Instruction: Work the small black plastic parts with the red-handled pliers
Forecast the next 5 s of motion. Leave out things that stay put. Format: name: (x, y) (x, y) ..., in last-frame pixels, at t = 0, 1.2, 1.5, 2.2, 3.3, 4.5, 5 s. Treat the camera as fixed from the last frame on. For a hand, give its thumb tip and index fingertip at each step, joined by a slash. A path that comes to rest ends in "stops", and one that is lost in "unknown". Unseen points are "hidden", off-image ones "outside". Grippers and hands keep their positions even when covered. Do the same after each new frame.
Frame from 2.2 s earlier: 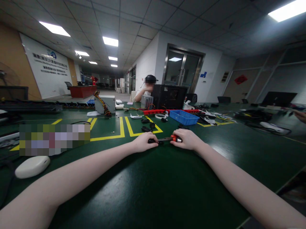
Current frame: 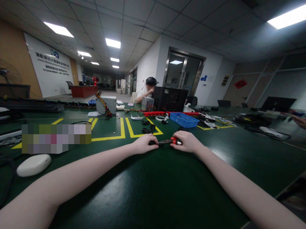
right hand: (171, 145)/(174, 140) (172, 145)/(173, 140) (176, 141)/(172, 138) stops

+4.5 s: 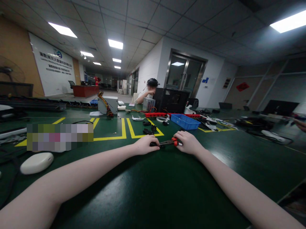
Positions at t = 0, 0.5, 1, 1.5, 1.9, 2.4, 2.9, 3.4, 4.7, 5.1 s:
right hand: (177, 143)/(174, 139) (177, 144)/(174, 140) (176, 144)/(174, 142) (176, 144)/(174, 141) (176, 144)/(174, 141) (176, 145)/(174, 142) (171, 147)/(174, 143) stops

